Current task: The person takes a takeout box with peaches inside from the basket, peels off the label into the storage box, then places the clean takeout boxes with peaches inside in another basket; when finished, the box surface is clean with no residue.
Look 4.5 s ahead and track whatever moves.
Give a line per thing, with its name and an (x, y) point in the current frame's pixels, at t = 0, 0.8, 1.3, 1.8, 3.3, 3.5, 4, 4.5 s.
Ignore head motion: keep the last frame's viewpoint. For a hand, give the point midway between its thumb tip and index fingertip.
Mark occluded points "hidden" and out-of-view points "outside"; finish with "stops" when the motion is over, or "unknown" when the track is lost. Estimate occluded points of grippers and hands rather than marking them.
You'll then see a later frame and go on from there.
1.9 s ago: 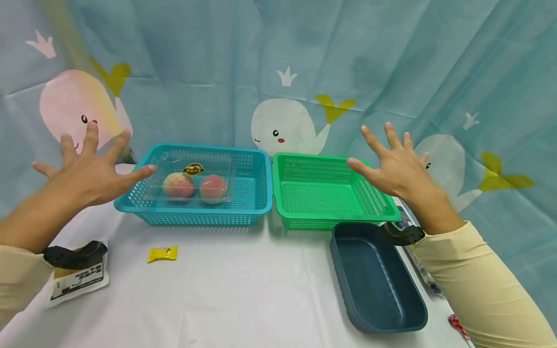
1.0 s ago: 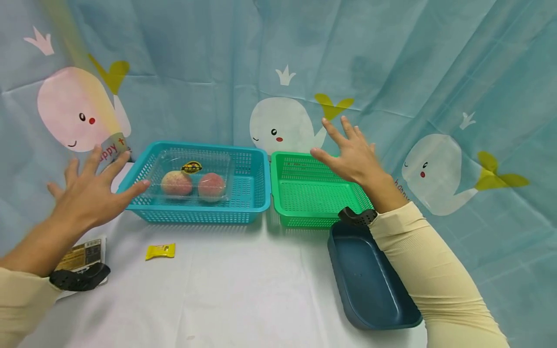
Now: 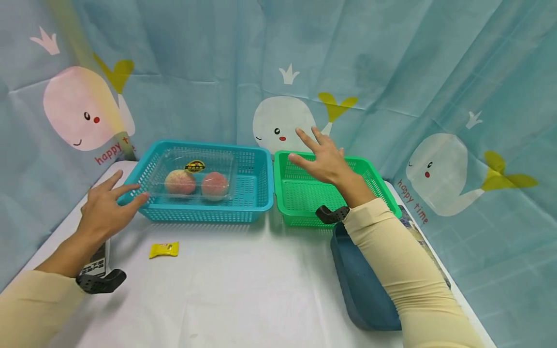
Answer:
round black and gold label sticker: (195, 165) (195, 165) (195, 165) (195, 165) (191, 163) (192, 162) (194, 156) (204, 150)

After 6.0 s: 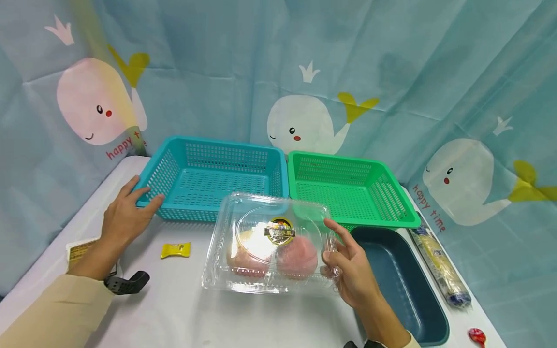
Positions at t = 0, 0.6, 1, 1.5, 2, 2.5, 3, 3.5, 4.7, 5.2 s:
clear plastic takeout box with two peaches: (272, 245) (272, 265) (272, 269) stops
round black and gold label sticker: (279, 231) (278, 250) (277, 256) stops
right hand: (319, 238) (316, 257) (313, 262) (312, 261) (312, 261) (313, 261) (312, 262) (312, 262) (312, 261) (319, 248)

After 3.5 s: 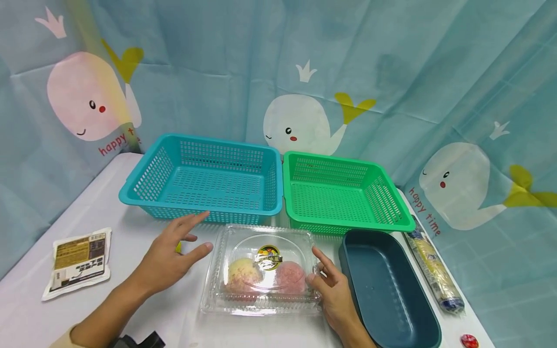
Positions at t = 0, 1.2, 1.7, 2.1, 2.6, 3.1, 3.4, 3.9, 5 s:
round black and gold label sticker: (268, 257) (268, 257) (268, 257) (268, 257) (268, 257) (266, 258) (267, 257) (297, 246) (367, 259)
left hand: (202, 230) (227, 251) (226, 255) (225, 256) stops
right hand: (305, 264) (304, 263) (311, 250) (286, 243) (264, 244) (263, 252) (266, 249) (293, 237) (363, 251)

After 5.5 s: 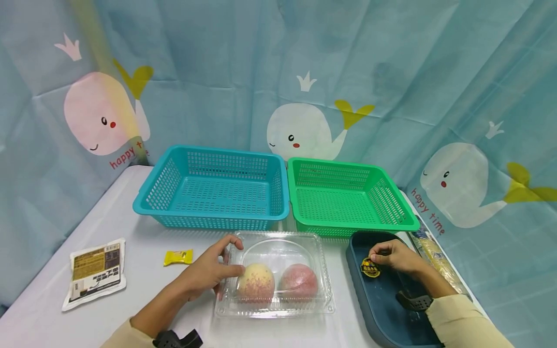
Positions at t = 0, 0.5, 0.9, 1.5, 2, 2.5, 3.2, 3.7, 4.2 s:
clear plastic takeout box with two peaches: (275, 275) (274, 275) (275, 274) (276, 275) (275, 275) (275, 275) (276, 280) (288, 255) (315, 216)
left hand: (237, 262) (237, 262) (237, 262) (237, 263) (237, 263) (237, 262) (233, 269) (233, 242) (263, 201)
right hand: (367, 261) (363, 260) (370, 246) (383, 228) (402, 208) (409, 203) (400, 220) stops

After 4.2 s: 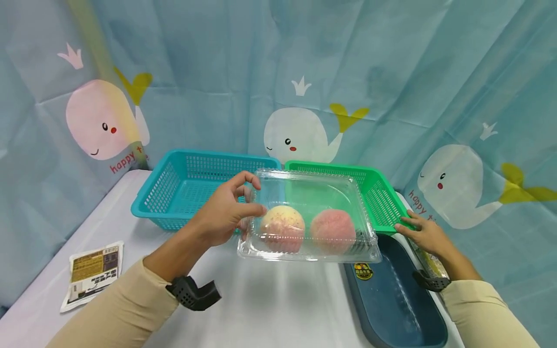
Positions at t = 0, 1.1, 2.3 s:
clear plastic takeout box with two peaches: (307, 217) (344, 188) (352, 202)
left hand: (256, 202) (310, 175) (320, 187)

